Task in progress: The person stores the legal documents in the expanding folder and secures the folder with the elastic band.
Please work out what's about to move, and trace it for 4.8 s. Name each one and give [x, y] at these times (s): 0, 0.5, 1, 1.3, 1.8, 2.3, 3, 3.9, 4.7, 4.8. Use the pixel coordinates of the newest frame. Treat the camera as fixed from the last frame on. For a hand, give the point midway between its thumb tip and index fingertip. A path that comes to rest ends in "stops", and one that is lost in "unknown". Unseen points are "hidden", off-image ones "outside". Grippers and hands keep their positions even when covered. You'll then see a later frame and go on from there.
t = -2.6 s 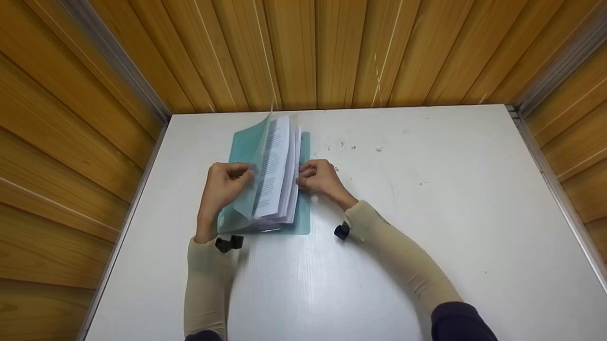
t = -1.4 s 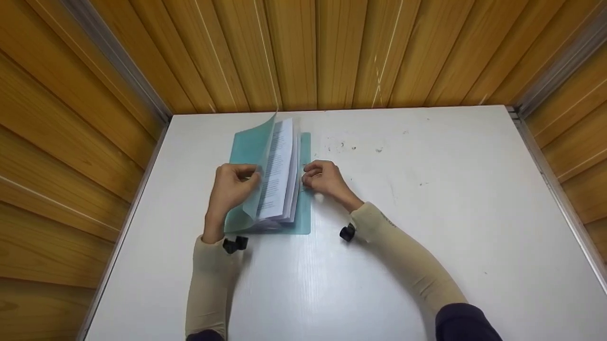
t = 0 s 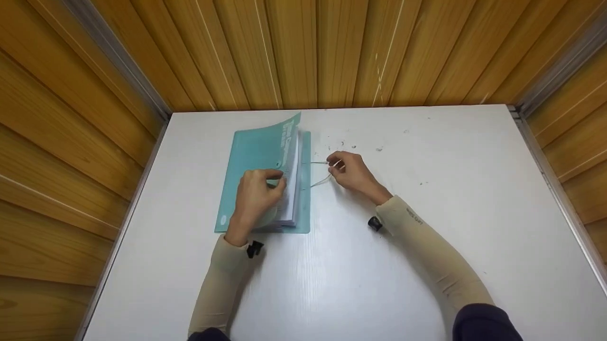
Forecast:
thin elastic band loop: hidden [323, 174] [323, 174] [322, 174] [323, 173] [322, 173] [315, 172] [307, 173] [302, 174] [302, 175]

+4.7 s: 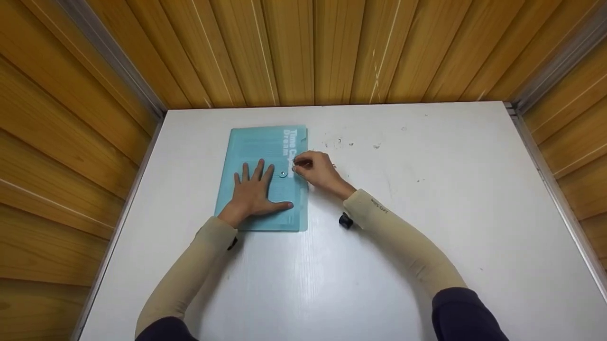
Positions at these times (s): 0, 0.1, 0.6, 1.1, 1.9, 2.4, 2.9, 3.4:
right hand: [299, 168] [297, 168] [291, 173] [290, 177] stops

